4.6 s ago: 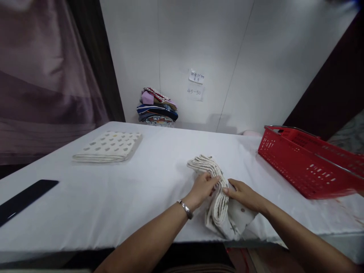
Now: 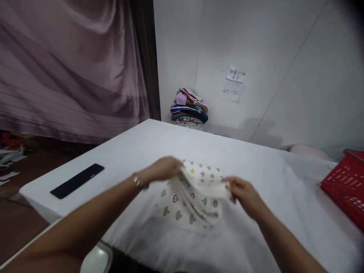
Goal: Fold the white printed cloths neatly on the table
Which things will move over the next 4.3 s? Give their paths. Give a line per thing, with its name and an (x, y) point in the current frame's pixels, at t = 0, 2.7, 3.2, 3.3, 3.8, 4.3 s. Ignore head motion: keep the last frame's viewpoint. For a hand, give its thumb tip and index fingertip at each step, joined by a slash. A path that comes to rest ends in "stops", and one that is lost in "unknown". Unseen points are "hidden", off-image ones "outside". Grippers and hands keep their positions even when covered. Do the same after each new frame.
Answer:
white mushroom-print cloth: (193, 195) (228, 223) (241, 166) (255, 117) (218, 175) (212, 178)
right hand: (226, 183)/(223, 178) (287, 225)/(280, 224) unknown

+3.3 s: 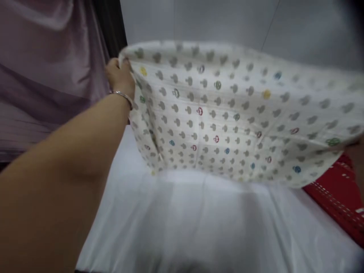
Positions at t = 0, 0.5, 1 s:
white mushroom-print cloth: (227, 118) (202, 172) (198, 175)
left hand: (129, 62)/(128, 69) (128, 178)/(129, 177) (162, 205)/(165, 203)

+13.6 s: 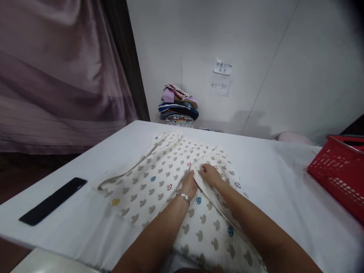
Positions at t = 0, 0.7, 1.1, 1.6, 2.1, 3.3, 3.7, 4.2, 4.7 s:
white mushroom-print cloth: (173, 182) (172, 183) (172, 181) (172, 181) (172, 180) (176, 192) (177, 193) stops
right hand: (200, 171)/(201, 171) (197, 173)/(195, 173) (195, 173)/(194, 171) (196, 174)/(194, 167) (197, 176)/(197, 167) (266, 224)/(253, 208) (248, 210)/(246, 212) (250, 217)/(246, 212) (267, 224)/(261, 219)

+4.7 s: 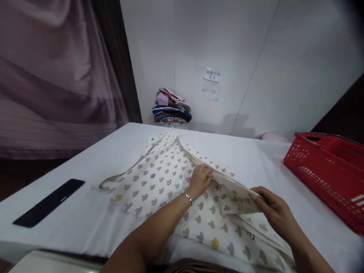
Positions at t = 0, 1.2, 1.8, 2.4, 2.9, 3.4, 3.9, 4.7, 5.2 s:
white mushroom-print cloth: (179, 186) (185, 186) (200, 191) (198, 201) (197, 203) (196, 203) (195, 202) (197, 201) (215, 116)
left hand: (210, 178)/(213, 172) (192, 164)/(194, 166) (210, 155)/(209, 157) (195, 169)/(199, 168) (194, 178)/(197, 175) (192, 178)/(191, 177) (188, 166)/(184, 169) (176, 166)/(174, 169) (200, 54)/(193, 59)
right hand: (252, 197)/(248, 196) (281, 213)/(276, 206) (322, 147)/(321, 148) (342, 174)/(342, 175) (342, 185)/(346, 184) (335, 183)/(337, 183) (329, 189)/(328, 190) (309, 201)/(312, 207) (343, 71)/(332, 82)

